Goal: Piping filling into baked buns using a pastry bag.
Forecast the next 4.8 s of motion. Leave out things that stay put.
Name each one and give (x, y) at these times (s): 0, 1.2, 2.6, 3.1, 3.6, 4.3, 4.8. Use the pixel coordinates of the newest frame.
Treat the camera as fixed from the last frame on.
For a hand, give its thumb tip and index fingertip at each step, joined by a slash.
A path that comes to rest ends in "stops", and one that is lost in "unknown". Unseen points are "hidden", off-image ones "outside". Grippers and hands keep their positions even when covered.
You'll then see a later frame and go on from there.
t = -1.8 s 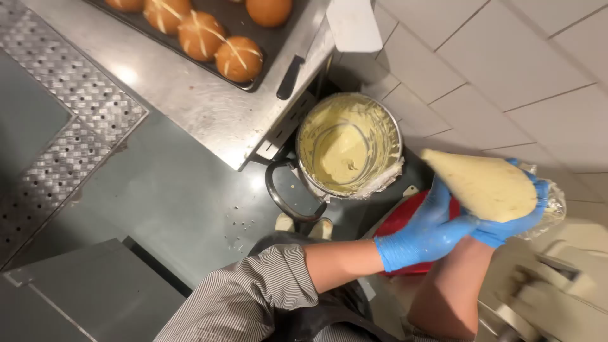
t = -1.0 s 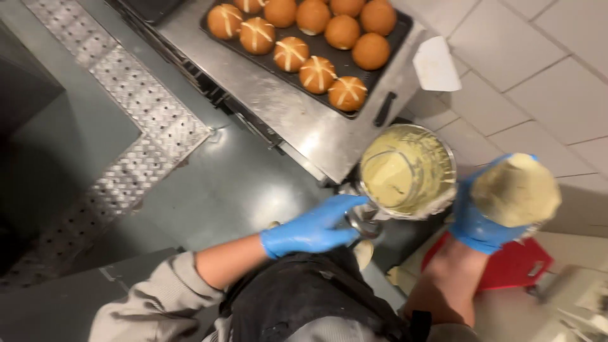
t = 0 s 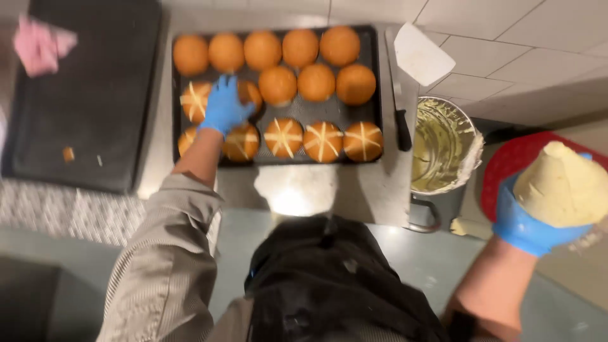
pastry bag with cream filling: (561, 188) (518, 207) (400, 174) (396, 174) (396, 180) (384, 180) (393, 181)
round baked bun: (244, 98) (372, 178) (357, 170) (355, 172) (353, 176) (352, 175) (347, 177)
left hand: (253, 96)/(234, 66) (357, 205)/(354, 175) (343, 192)/(339, 183) (339, 186)/(339, 171) (331, 192)/(342, 178) (329, 201)/(340, 183) (325, 186)/(343, 168)
right hand: (552, 157)/(549, 160) (491, 194)/(508, 188) (416, 168)/(404, 169) (413, 164)/(402, 167) (404, 177)/(399, 173) (389, 167)/(384, 167) (410, 174)/(403, 173)

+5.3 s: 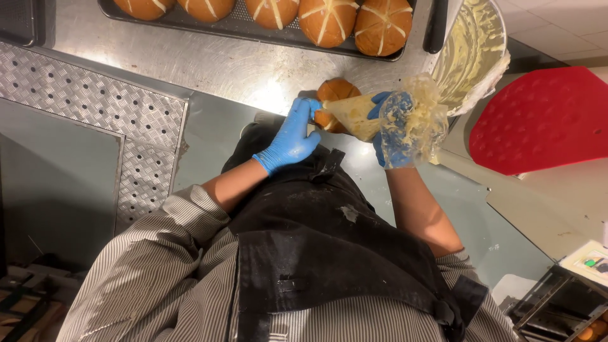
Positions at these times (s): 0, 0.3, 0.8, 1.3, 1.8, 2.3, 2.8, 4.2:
pastry bag with cream filling: (372, 116) (375, 118) (463, 121) (417, 114) (380, 107) (394, 108) (401, 117) (375, 121)
left hand: (313, 134)/(320, 105) (304, 120)/(315, 90) (311, 125)/(325, 108) (315, 136)/(318, 111) (312, 140)/(318, 113) (306, 103)/(328, 85) (307, 129)/(322, 96) (300, 126)/(320, 93)
right hand: (388, 104)/(381, 103) (400, 104)/(392, 101) (519, 105)/(491, 105) (476, 98)/(452, 101) (402, 95)/(388, 103) (412, 99)/(398, 102) (442, 112)/(422, 113) (391, 116)/(383, 119)

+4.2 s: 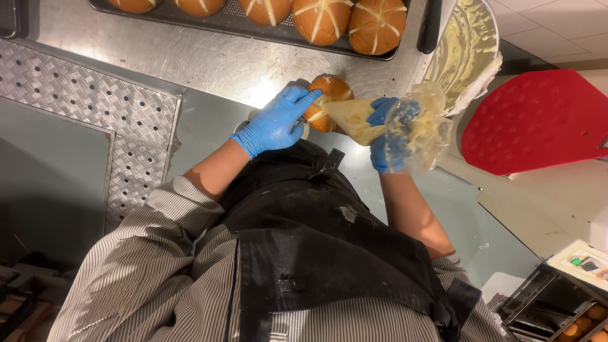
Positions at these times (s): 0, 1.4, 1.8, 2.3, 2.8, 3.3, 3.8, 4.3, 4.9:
pastry bag with cream filling: (372, 120) (478, 159) (485, 168) (451, 198) (442, 178) (462, 164) (457, 128) (410, 113) (389, 99)
round baked bun: (328, 103) (318, 75) outside outside stops
round baked bun: hidden outside outside outside outside (327, 81) (337, 99) (338, 94) (338, 91)
left hand: (296, 123)/(318, 89) (301, 68)/(320, 47) outside outside outside (353, 112)/(377, 69) (332, 130)/(332, 98) (328, 135)/(334, 97) (319, 114)/(317, 97)
right hand: (388, 114)/(380, 117) (525, 171)/(508, 147) (535, 193)/(513, 160) (489, 224)/(472, 196) (476, 199)/(470, 179) (504, 183)/(491, 152) (515, 135)/(474, 104) (468, 101)/(436, 101) (410, 91)/(392, 96)

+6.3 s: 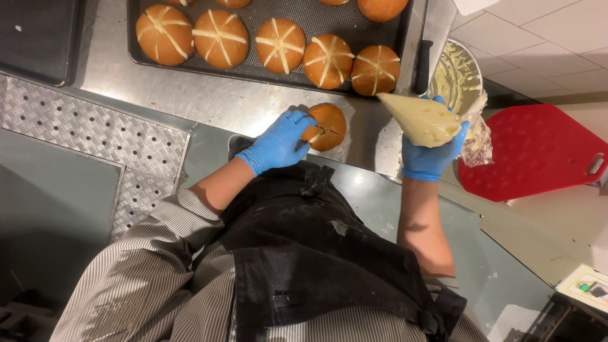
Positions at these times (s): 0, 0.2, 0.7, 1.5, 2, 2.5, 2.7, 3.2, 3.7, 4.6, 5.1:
pastry bag with cream filling: (427, 122) (411, 130) (370, 131) (354, 128) (405, 129) (378, 130) (362, 127) (344, 124) (367, 124) (395, 134) (367, 128)
left hand: (305, 149)/(314, 124) (304, 149)/(311, 125) (301, 150)/(309, 129) (299, 141)/(297, 118) (292, 131)/(313, 117) (297, 154)/(301, 114) (297, 154)/(301, 112) (295, 148)/(295, 122) (291, 136)/(301, 127) (306, 148)/(317, 124) (302, 155)/(318, 129)
right hand: (470, 123)/(445, 100) (463, 118)/(448, 113) (398, 120)/(381, 129) (368, 118)/(361, 127) (472, 114)/(451, 119) (422, 113)/(405, 118) (397, 111)/(382, 120) (360, 114)/(351, 124) (415, 102)/(396, 113) (443, 121)/(424, 129) (397, 120)/(381, 126)

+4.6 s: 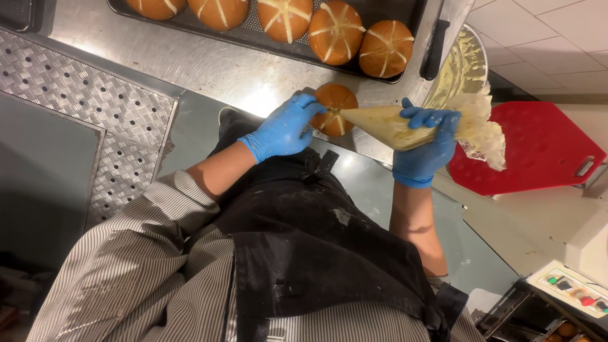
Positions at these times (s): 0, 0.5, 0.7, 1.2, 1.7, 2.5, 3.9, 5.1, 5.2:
pastry bag with cream filling: (404, 125) (374, 117) (370, 114) (404, 122) (404, 126) (365, 117) (360, 125) (438, 137) (430, 136)
left hand: (307, 133)/(321, 108) (303, 140)/(322, 114) (304, 139)/(321, 113) (310, 111)/(333, 95) (304, 136)/(320, 100) (300, 130)/(313, 101) (299, 133)/(312, 103) (306, 132)/(315, 106) (309, 132)/(321, 103)
right hand: (455, 117)/(434, 123) (407, 111)/(389, 116) (399, 108)/(385, 111) (473, 109)/(453, 122) (462, 116)/(441, 120) (390, 111)/(376, 116) (395, 117)/(378, 125) (500, 137)/(470, 106) (479, 145)/(454, 117)

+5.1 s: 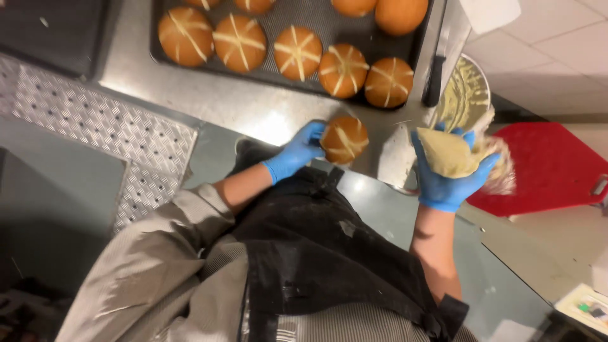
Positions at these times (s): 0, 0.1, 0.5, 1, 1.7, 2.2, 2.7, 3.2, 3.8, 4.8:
pastry bag with cream filling: (448, 154) (441, 154) (443, 182) (442, 203) (439, 206) (441, 213) (457, 201) (456, 174) (400, 154) (384, 150)
round baked bun: (344, 139) (350, 140) (347, 153) (324, 115) (275, 13) outside outside hidden hidden hidden
round baked bun: (353, 5) (353, 5) (353, 5) (353, 5) (353, 5) outside (336, 108) (354, 139) (350, 138) (348, 139)
left hand: (323, 151)/(330, 128) (326, 151)/(336, 126) (328, 159)/(344, 129) (284, 106)/(317, 73) outside (305, 13)/outside (315, 122)/(357, 101) (341, 169)/(350, 141) (335, 171)/(345, 145) (313, 160)/(323, 139)
right hand: (509, 153)/(477, 124) (490, 162)/(464, 136) (491, 194)/(468, 171) (483, 224)/(466, 204) (484, 229)/(464, 211) (488, 238)/(465, 218) (505, 216)/(478, 192) (451, 163)/(474, 160) (425, 148)/(413, 142) (400, 143)/(387, 149)

